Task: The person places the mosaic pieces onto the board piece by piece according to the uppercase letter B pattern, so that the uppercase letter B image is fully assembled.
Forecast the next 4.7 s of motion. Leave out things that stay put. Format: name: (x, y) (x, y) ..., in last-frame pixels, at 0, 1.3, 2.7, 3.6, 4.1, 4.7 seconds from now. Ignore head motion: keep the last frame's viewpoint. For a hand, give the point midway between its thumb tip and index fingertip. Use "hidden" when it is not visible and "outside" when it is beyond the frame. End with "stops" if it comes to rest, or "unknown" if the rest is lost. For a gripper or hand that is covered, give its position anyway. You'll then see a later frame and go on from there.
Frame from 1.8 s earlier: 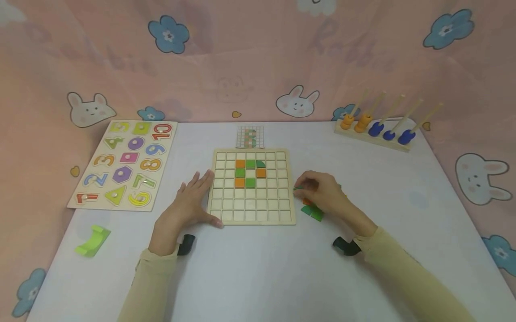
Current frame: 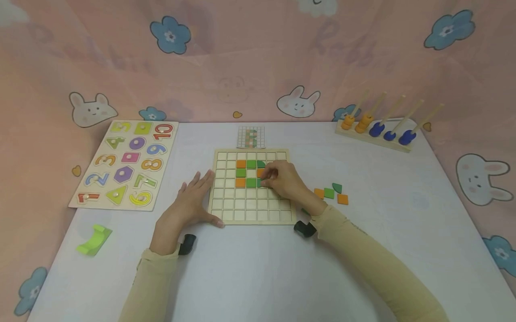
green square tile: (329, 193) hidden (316, 194) (255, 191) (242, 191) (240, 193)
orange square tile: (319, 193) (318, 194) (306, 188) stops
right hand: (268, 182) (323, 185) (321, 194) (264, 189) (252, 189) (249, 192)

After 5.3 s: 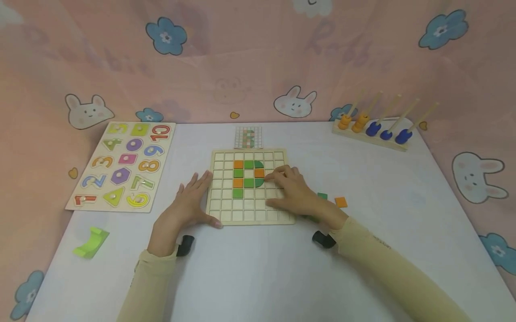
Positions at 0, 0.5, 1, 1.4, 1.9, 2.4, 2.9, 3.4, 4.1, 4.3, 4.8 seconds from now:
orange square tile: (303, 187) (303, 187) (303, 188) (293, 177) (261, 186) (250, 191) stops
dark green quarter-circle tile: (304, 212) (304, 212) (304, 212) (304, 212) (304, 212) (304, 212) (304, 212) (304, 212) (304, 212) (304, 212) (302, 200)
right hand: (272, 192) (301, 187) (309, 187) (297, 178) (269, 185) (258, 190) (259, 192) (277, 192) (302, 200) (306, 211) (307, 202)

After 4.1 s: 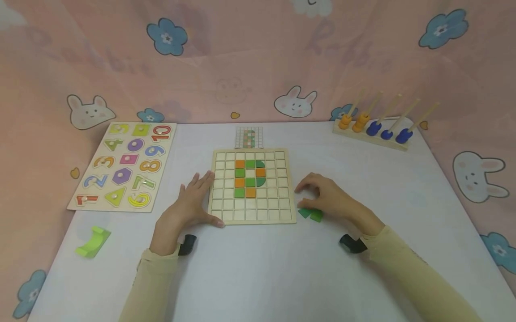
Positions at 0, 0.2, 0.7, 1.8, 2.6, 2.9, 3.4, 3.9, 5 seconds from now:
dark green quarter-circle tile: (304, 213) (304, 213) (303, 200) (273, 185) (261, 192) stops
orange square tile: (307, 203) (307, 203) (310, 195) hidden (312, 193) (312, 193) (312, 193) (312, 193) (304, 196)
right hand: (302, 200) (306, 210) (308, 202) (278, 185) (266, 192) (266, 193) (271, 192) (302, 193) (309, 195)

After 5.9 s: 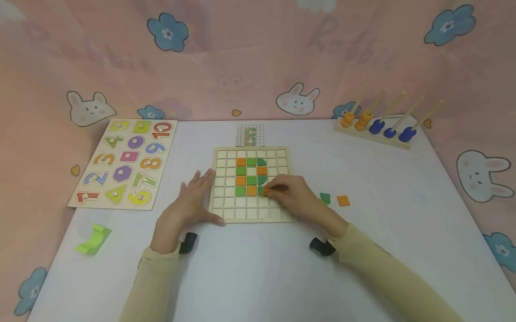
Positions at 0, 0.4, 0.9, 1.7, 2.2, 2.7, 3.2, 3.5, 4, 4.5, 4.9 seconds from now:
orange square tile: (267, 191) (247, 195) (240, 201) stops
orange square tile: (343, 200) (343, 200) (343, 200) (343, 200) (343, 200) (343, 200) (343, 200) (340, 201) (329, 201) (323, 201) (319, 203)
right hand: (272, 194) (254, 198) (249, 201) (261, 199) (298, 197) (327, 201) (342, 199) (340, 200) (332, 199) (326, 199) (319, 203)

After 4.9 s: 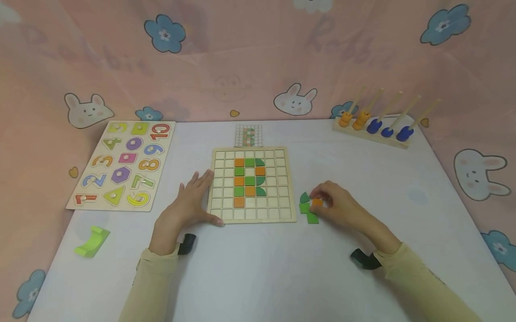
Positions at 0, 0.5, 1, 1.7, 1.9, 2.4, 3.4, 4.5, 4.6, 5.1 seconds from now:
green square tile: (305, 207) (304, 208) (287, 201) (261, 202) stops
green square tile: (313, 218) (313, 218) (313, 218) hidden hidden hidden (309, 216) (296, 197) (290, 198) (255, 210)
right hand: (317, 203) (312, 208) (296, 198) (271, 200) (271, 200) (279, 202) (313, 212) (303, 199) (297, 199) (262, 211)

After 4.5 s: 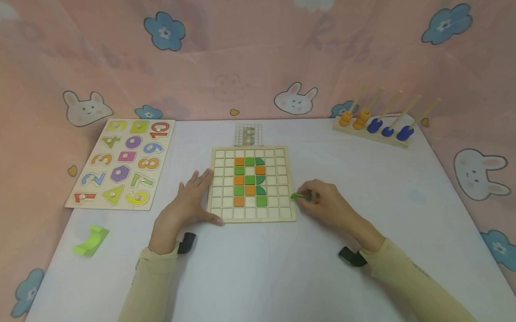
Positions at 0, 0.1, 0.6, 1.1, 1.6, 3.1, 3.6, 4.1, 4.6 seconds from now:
orange square tile: (318, 207) (318, 207) (318, 207) (318, 207) (318, 207) (319, 206) (315, 203) (302, 198) (265, 210)
green square tile: (297, 196) (291, 197) (255, 209) (241, 209) (238, 213) stops
right hand: (303, 198) (297, 199) (262, 210) (248, 209) (246, 212) (317, 203) (320, 201) (305, 198) (274, 211)

